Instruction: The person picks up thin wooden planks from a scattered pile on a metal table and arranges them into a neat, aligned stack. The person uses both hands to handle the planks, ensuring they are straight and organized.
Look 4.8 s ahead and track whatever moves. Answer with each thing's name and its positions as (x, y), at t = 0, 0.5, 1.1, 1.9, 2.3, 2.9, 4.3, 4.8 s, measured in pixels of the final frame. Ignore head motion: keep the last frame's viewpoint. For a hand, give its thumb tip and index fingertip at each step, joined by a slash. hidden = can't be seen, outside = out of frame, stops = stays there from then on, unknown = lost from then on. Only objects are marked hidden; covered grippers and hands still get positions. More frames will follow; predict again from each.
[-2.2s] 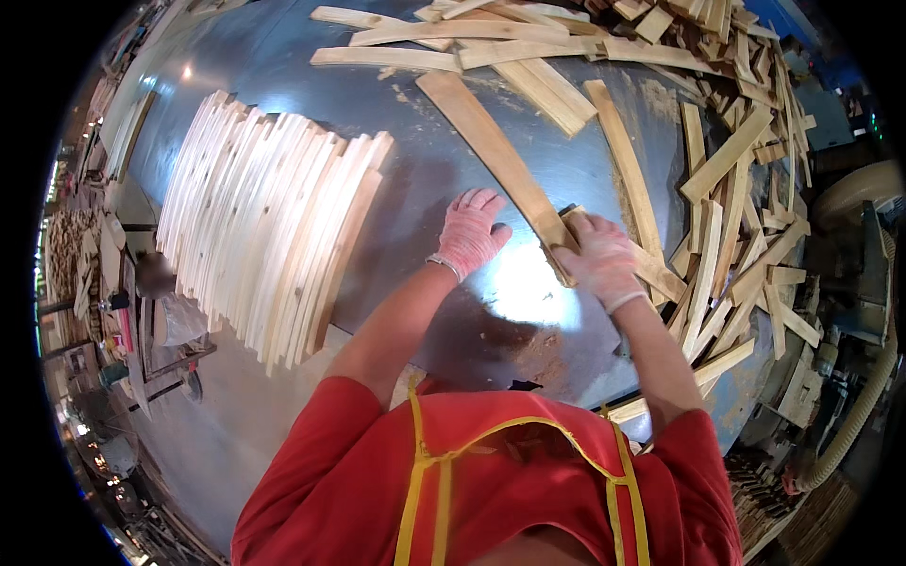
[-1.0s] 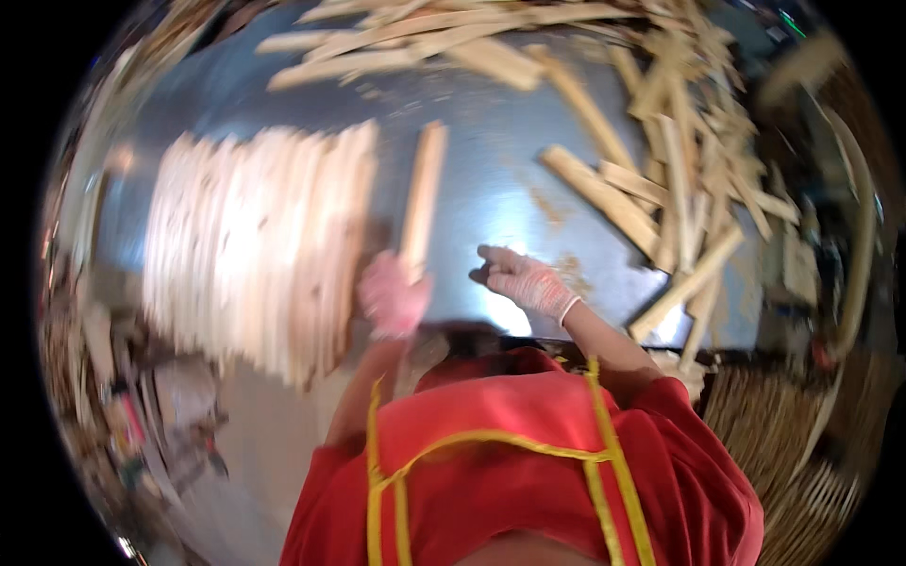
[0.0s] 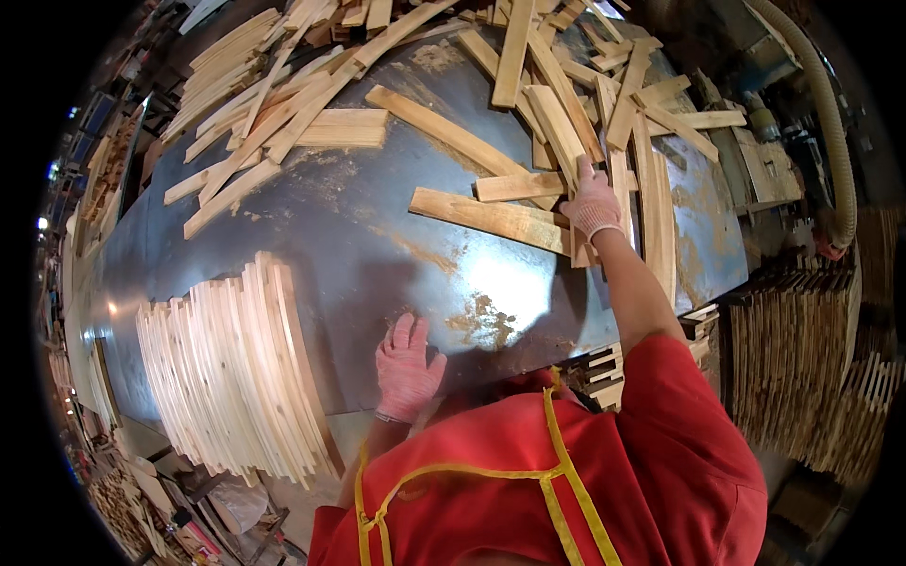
wide tan wooden plank: (491, 221) (491, 221) (491, 221) (491, 221) (491, 221) (497, 216) (469, 244) (316, 325)
bunch of pale wooden planks: (565, 153) (413, 278) (330, 334) (394, 265) (402, 240) (378, 223) (311, 348) (298, 341)
left hand: (439, 360)/(423, 320) (432, 358)/(396, 321) (363, 393)/(330, 372) (410, 342)/(407, 327) (380, 325)/(352, 308) (416, 312)/(386, 287) (374, 426)/(341, 406) (376, 390)/(342, 361)
right hand: (571, 201)/(592, 160) (407, 310)/(421, 275) (337, 357)/(349, 322) (426, 378)/(416, 369) (452, 359)/(442, 347) (524, 242)/(524, 201) (468, 266)/(477, 231) (386, 285)/(388, 267)

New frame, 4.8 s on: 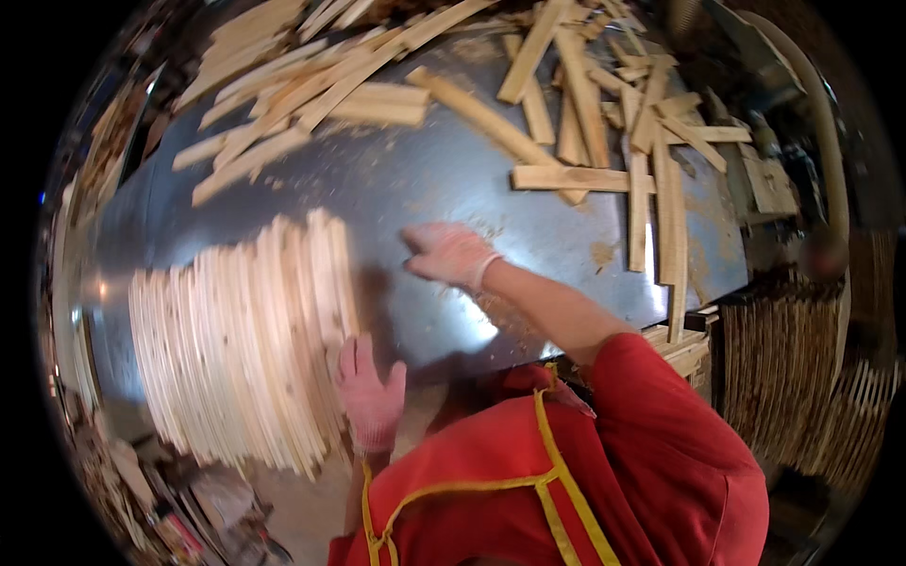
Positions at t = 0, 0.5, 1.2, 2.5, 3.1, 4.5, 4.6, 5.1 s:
short wooden plank: (580, 178) (524, 221) (384, 293) (351, 302) stops
yellowish wooden plank: (535, 50) (535, 50) (535, 50) (535, 50) (535, 50) outside outside hidden
brownish wooden plank: (583, 99) (583, 99) (549, 182) (488, 237) (478, 201) hidden hidden hidden
medium tan wooden plank: (531, 96) (531, 96) (531, 96) (531, 96) (531, 96) (531, 96) (531, 96) (487, 113)
left hand: (401, 370)/(368, 336) (485, 316)/(467, 270) (383, 357)/(364, 325) (507, 322)/(503, 321) (425, 270)/(403, 246) stops
right hand: (422, 260)/(423, 243) (508, 224)/(504, 213) (536, 267)/(516, 244) (510, 320)/(489, 325) (487, 321)/(475, 315) outside (535, 5)/(540, 6) (485, 139)/(498, 116)

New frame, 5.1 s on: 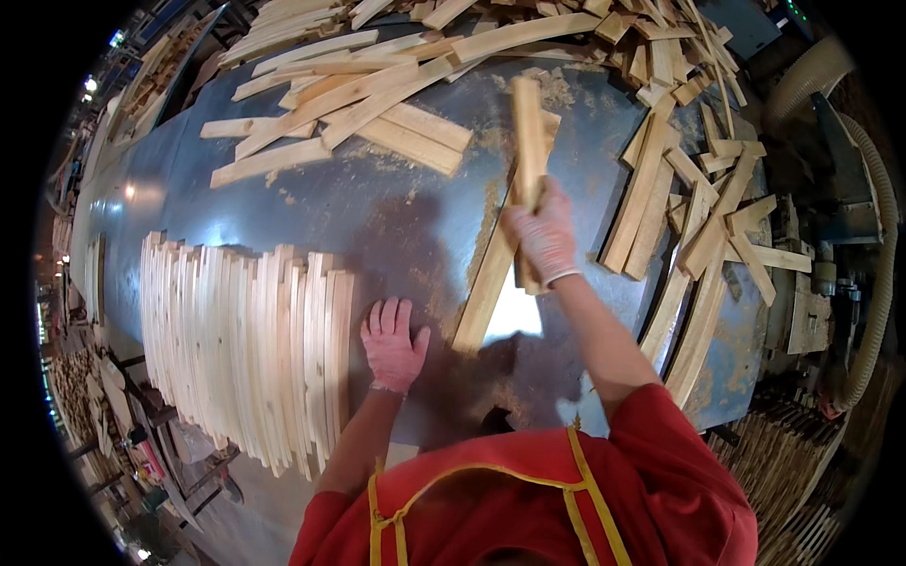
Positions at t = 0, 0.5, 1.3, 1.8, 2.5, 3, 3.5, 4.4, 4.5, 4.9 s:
long golden wooden plank: (501, 248) (507, 299) (352, 331) hidden hidden hidden hidden hidden hidden hidden
medium tan wooden plank: (529, 177) (522, 269) (367, 319) (424, 347) (359, 353) (466, 280) hidden hidden hidden hidden
tan wooden plank: (634, 191) (634, 191) (634, 191) (634, 191) (634, 191) (634, 191) (645, 184) (418, 336) (379, 361) (340, 358)
light wooden plank: (651, 215) (651, 215) (651, 215) (651, 215) (651, 215) (651, 215) (671, 192) (451, 351) (397, 354) (359, 361)
left hand: (423, 331)/(406, 302) (436, 342)/(416, 309) (376, 425)/(353, 398) (426, 446)/(397, 412) (352, 459)/(340, 436) (404, 397)/(395, 367) (418, 367)/(399, 336) (412, 420)/(402, 396) (399, 440)/(383, 411) (398, 442)/(375, 413)
right hand: (517, 210)/(542, 182) (495, 311)/(528, 264) (391, 362)/(402, 327) (411, 362)/(416, 339) (364, 382)/(362, 357) (425, 407)/(421, 382) (613, 207)/(652, 189) (437, 422)/(452, 396) (401, 434)/(412, 405) (526, 322)/(550, 292)

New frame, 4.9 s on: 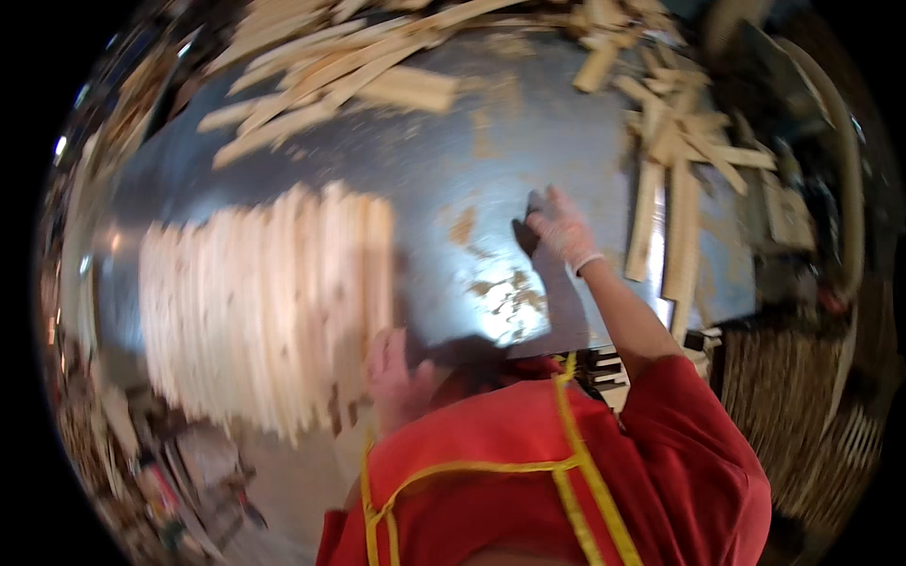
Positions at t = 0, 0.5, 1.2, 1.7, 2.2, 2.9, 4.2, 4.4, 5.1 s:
long tan wooden plank: (681, 226) (681, 226) (569, 218) (576, 214) (576, 214) (526, 241) hidden hidden hidden
long pale wooden plank: (646, 205) (571, 215) (476, 236) (498, 168) hidden hidden hidden hidden hidden
long narrow wooden plank: (689, 263) (689, 263) (689, 263) (689, 263) (685, 261) (535, 237) (392, 281) (398, 272) hidden
golden wooden plank: hidden hidden hidden hidden hidden hidden (369, 276) (365, 263) (526, 232)
left hand: (426, 363)/(400, 330) (492, 313)/(480, 284) (448, 338)/(445, 323) (445, 382)/(439, 361) (482, 327)/(473, 286) (495, 360)/(496, 331) (415, 360)/(387, 334) (395, 343)/(370, 327) (516, 278)/(514, 268)
right hand: (531, 222)/(547, 197) (581, 222)/(598, 213) (532, 268)/(539, 252) (494, 206)/(496, 203) (675, 264)/(690, 264) (531, 281)/(538, 268) (371, 203)/(374, 185) (360, 188)/(358, 170) (524, 318)/(510, 302)

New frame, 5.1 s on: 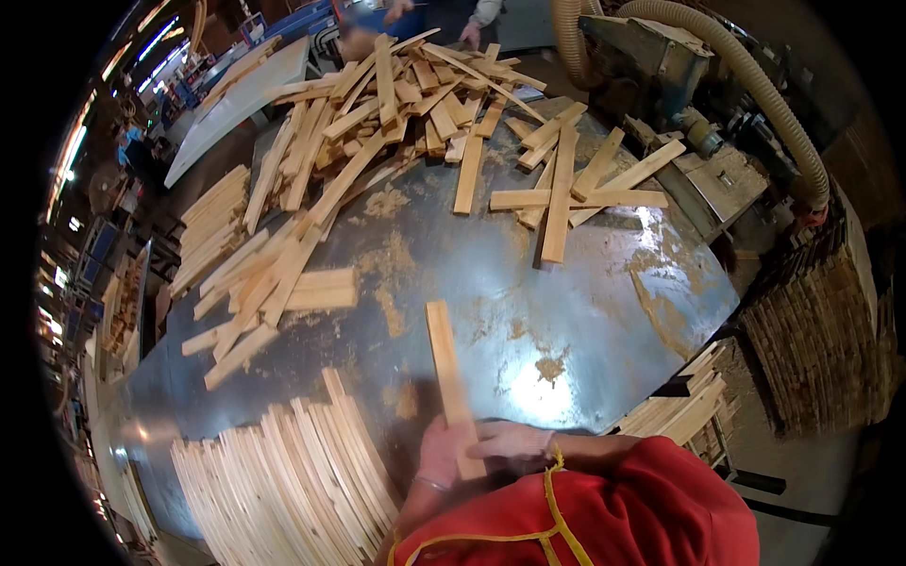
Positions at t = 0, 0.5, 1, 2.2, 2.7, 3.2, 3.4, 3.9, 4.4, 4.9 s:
long broad wooden plank: (561, 194) (561, 194) (561, 194) (561, 194) (561, 194) (561, 194) (561, 194) (492, 333) (395, 444) (389, 463)
pale knotted wooden plank: (630, 177) (630, 177) (638, 178) (616, 196) (569, 235) (562, 281) (578, 281) (495, 320) (432, 439) (389, 478)
slim yellowish wooden plank: (469, 173) (469, 173) (469, 173) (444, 175) (423, 205) hidden hidden hidden hidden hidden
short golden wooden plank: (597, 163) (597, 163) (589, 170) (465, 277) (465, 277) (465, 277) (465, 277) hidden hidden hidden
short pale wooden plank: (553, 125) (553, 125) (553, 125) (489, 179) (483, 177) (483, 177) (483, 177) (483, 177) (483, 177) hidden
left hand: (465, 425)/(462, 415) (365, 160)/(352, 153) (522, 208)/(509, 182) (436, 207)/(421, 199) (402, 265)/(396, 259) (358, 174)/(371, 172) (460, 292)/(444, 292) (491, 388)/(474, 374) (447, 534)/(420, 522) (451, 547)/(421, 536)
right hand: (475, 463)/(463, 450) (636, 178)/(651, 174) (594, 155)/(608, 159) (620, 178)/(619, 184) (560, 240)/(561, 233) (556, 278)/(557, 266) (566, 283)/(570, 268) (488, 339)/(494, 305) (423, 449)/(418, 419) (400, 481)/(392, 468)

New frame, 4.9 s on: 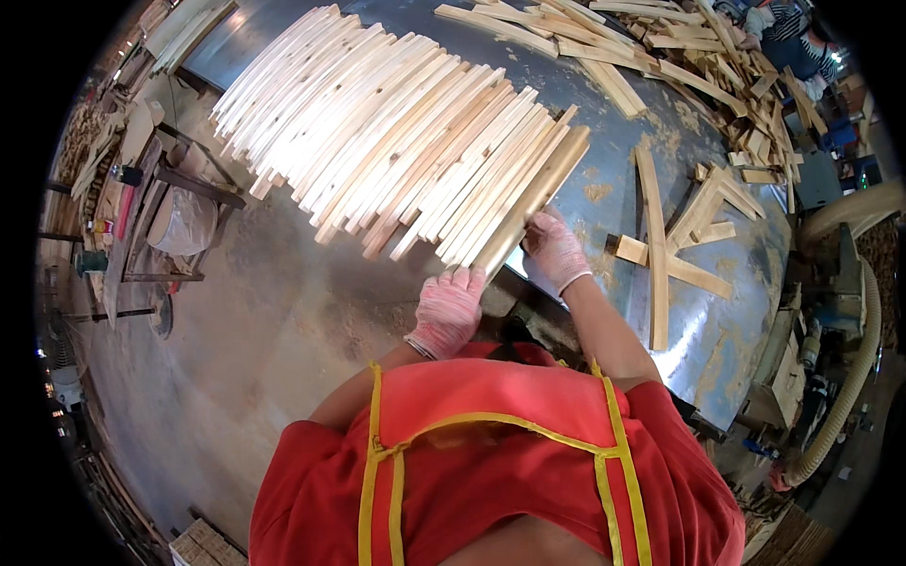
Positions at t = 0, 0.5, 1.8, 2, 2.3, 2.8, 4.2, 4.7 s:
orange-tan wooden plank: (674, 266) (674, 266) (674, 266) (674, 266) (674, 266) (674, 266) (674, 266) (643, 246)
long tapered wooden plank: (657, 243) (649, 249) (520, 221) (524, 221) (590, 225) (546, 213) (528, 208) (528, 208)
left hand: (476, 304)/(476, 268) (480, 270)/(487, 242) (453, 310)/(449, 305) (466, 311)/(455, 292) (435, 263)/(436, 267) (474, 245)/(474, 238) (462, 296)/(457, 274) (433, 298)/(421, 272)
right hand: (534, 217)/(532, 205) (643, 245)/(666, 231) (516, 233)/(516, 230) (506, 220)/(513, 215) (555, 247)/(567, 232) (521, 232)/(539, 217) (679, 232)/(696, 200) (639, 244)/(637, 241)

